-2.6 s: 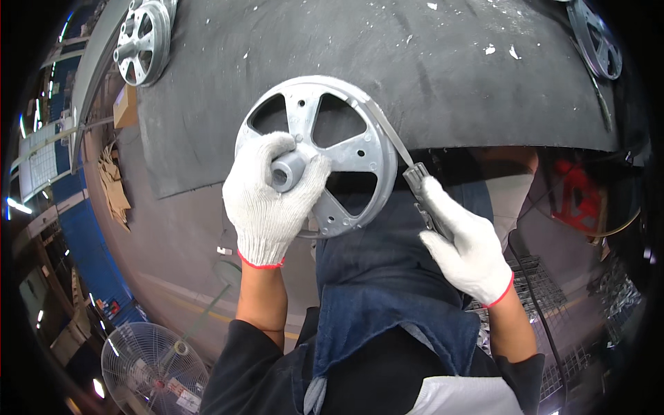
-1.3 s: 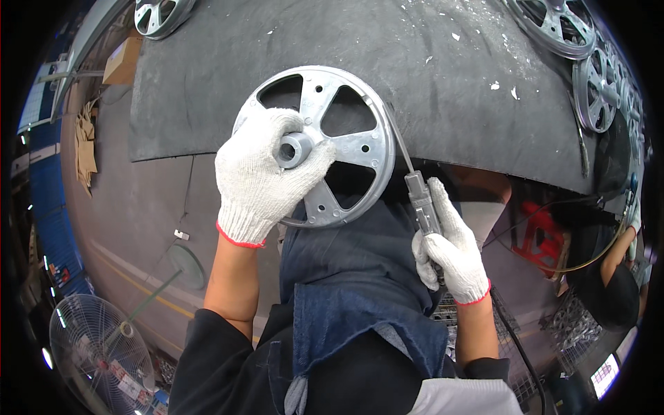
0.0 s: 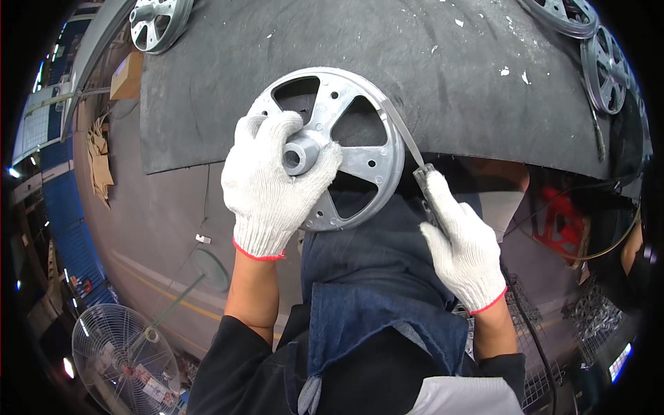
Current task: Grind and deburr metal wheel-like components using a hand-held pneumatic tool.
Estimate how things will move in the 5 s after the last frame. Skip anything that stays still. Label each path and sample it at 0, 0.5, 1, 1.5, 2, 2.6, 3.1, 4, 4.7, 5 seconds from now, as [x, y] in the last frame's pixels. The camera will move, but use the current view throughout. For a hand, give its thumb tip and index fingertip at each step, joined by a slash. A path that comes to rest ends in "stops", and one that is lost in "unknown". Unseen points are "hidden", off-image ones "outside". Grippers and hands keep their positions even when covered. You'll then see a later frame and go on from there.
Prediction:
pneumatic file tool: [424, 179] [440, 184] [408, 178] [405, 186] [415, 177] [420, 180] [423, 180] [421, 188] [404, 182] [398, 188]
left hand: [325, 153]/[297, 122] [316, 153]/[304, 124] [303, 147]/[293, 123] [306, 150]/[295, 124] [312, 146]/[299, 120] [317, 147]/[304, 120] [316, 146]/[303, 118] [322, 138]/[311, 125] [309, 150]/[294, 136] [298, 149]/[287, 138]
right hand: [426, 230]/[431, 174] [423, 238]/[452, 171] [416, 228]/[427, 162] [420, 240]/[408, 180] [419, 229]/[415, 179] [426, 228]/[436, 164] [428, 230]/[433, 172] [426, 237]/[431, 186] [426, 239]/[409, 177] [420, 242]/[401, 179]

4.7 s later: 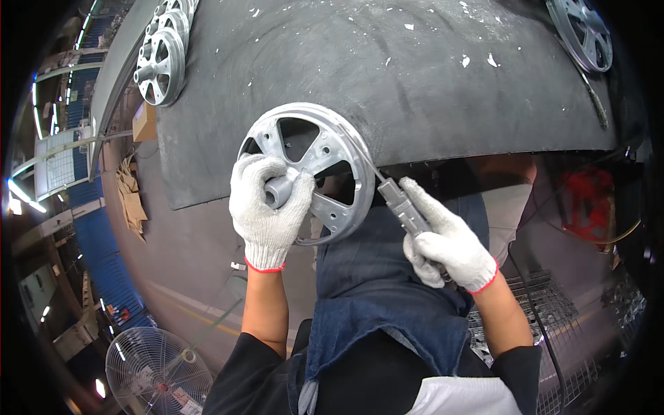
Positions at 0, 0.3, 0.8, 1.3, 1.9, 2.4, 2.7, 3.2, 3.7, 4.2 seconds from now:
pneumatic file tool: [393, 194] [388, 200] [430, 182] [397, 201] [387, 204] [393, 208] [391, 209] [391, 206] [393, 208] [388, 201]
left hand: [302, 177]/[284, 167] [292, 178]/[278, 170] [293, 154]/[283, 157] [298, 172]/[288, 172] [287, 179]/[285, 177] [291, 178]/[289, 177] [288, 178]/[286, 176] [288, 175]/[286, 174] [289, 175]/[287, 173] [290, 171]/[286, 170]
right hand: [418, 247]/[401, 188] [411, 250]/[395, 191] [421, 248]/[441, 165] [420, 247]/[403, 189] [417, 246]/[390, 197] [417, 251]/[392, 199] [417, 248]/[394, 198] [418, 248]/[394, 197] [417, 252]/[395, 199] [413, 247]/[395, 193]

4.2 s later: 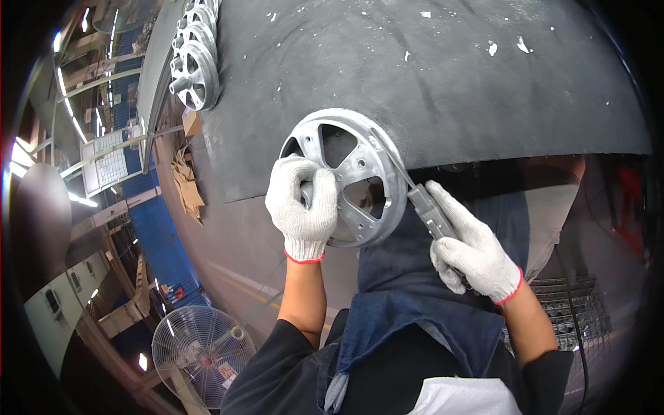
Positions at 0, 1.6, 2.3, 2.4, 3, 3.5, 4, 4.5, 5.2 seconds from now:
pneumatic file tool: [420, 199] [449, 184] [462, 170] [476, 167] [446, 183] [452, 172] [462, 167] [485, 160] [466, 175]
left hand: [323, 170]/[319, 171] [355, 168]/[336, 169] [343, 176]/[315, 156] [348, 173]/[319, 150] [344, 175]/[326, 160] [364, 167]/[339, 142] [363, 162]/[346, 144] [367, 170]/[346, 142] [361, 168]/[342, 148]
right hand: [441, 248]/[429, 190] [462, 234]/[449, 189] [457, 240]/[483, 146] [455, 244]/[487, 149] [457, 234]/[458, 175] [461, 225]/[462, 168] [470, 220]/[472, 164] [458, 224]/[495, 140] [459, 223]/[467, 159]

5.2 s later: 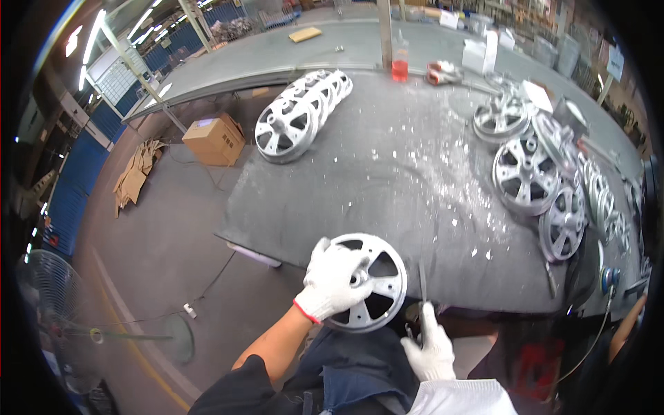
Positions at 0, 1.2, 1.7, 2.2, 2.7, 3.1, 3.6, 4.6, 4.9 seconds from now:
pneumatic file tool: [423, 312] [406, 308] [414, 314] [409, 312] [409, 315] [407, 317] [417, 311] [383, 329] [402, 324]
left hand: [370, 281]/[364, 263] [354, 279]/[359, 258] [356, 279]/[361, 257] [356, 278]/[360, 258] [359, 281]/[363, 261] [358, 281]/[364, 261] [348, 271]/[355, 254] [347, 266]/[354, 258] [349, 272]/[358, 263]
right hand: [406, 341]/[428, 302] [404, 341]/[414, 303] [404, 345]/[420, 308] [403, 343]/[413, 308] [402, 343]/[414, 310] [399, 345]/[416, 307] [401, 350]/[427, 305] [384, 361]/[387, 320] [396, 369]/[406, 320]

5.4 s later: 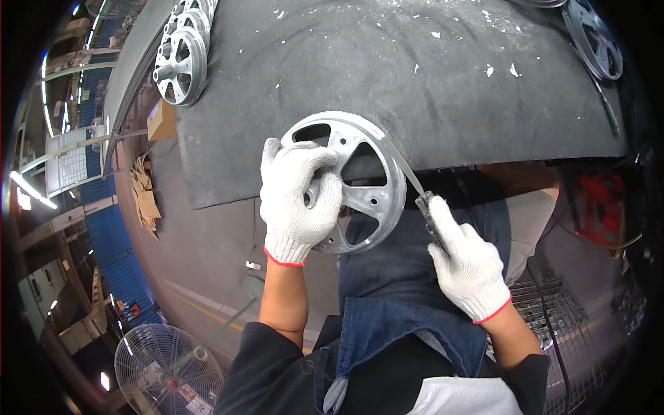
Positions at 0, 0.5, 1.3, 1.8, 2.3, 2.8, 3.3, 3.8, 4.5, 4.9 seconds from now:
pneumatic file tool: [425, 204] [431, 206] [443, 200] [453, 201] [450, 197] [466, 192] [442, 195] [443, 204] [432, 208] [425, 203]
left hand: [329, 177]/[333, 158] [334, 177]/[338, 161] [341, 179]/[341, 158] [343, 178]/[342, 157] [340, 177]/[341, 156] [339, 171]/[343, 154] [334, 169]/[341, 155] [336, 170]/[340, 153] [348, 186]/[314, 166] [340, 175]/[313, 170]
right hand: [433, 251]/[433, 198] [437, 244]/[438, 192] [451, 239]/[447, 187] [459, 245]/[458, 194] [456, 244]/[451, 194] [457, 245]/[472, 179] [451, 241]/[445, 189] [443, 246]/[448, 196] [434, 253]/[441, 202] [435, 251]/[439, 200]

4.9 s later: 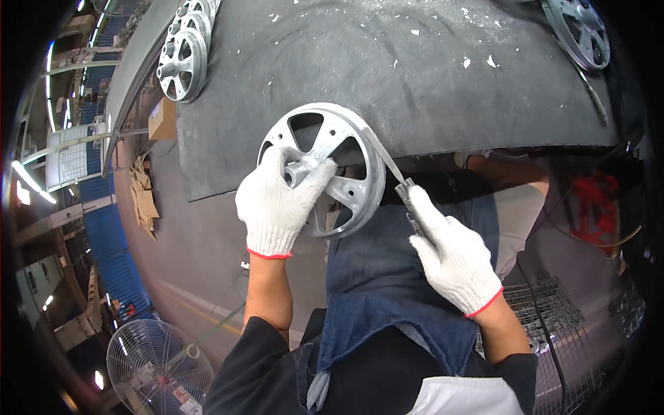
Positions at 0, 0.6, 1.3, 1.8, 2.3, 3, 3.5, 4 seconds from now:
pneumatic file tool: [406, 192] [412, 188] [417, 191] [426, 189] [427, 189] [434, 194] [422, 177] [419, 181]
left hand: [325, 166]/[300, 161] [329, 161]/[307, 152] [334, 162]/[312, 154] [339, 164]/[315, 155] [341, 163]/[319, 154] [340, 165]/[318, 155] [320, 151]/[304, 148] [323, 154]/[306, 151]
right hand: [418, 240]/[418, 187] [425, 237]/[423, 184] [427, 236]/[424, 185] [440, 227]/[442, 167] [436, 230]/[436, 176] [442, 237]/[444, 187] [422, 232]/[431, 167] [424, 225]/[422, 174]

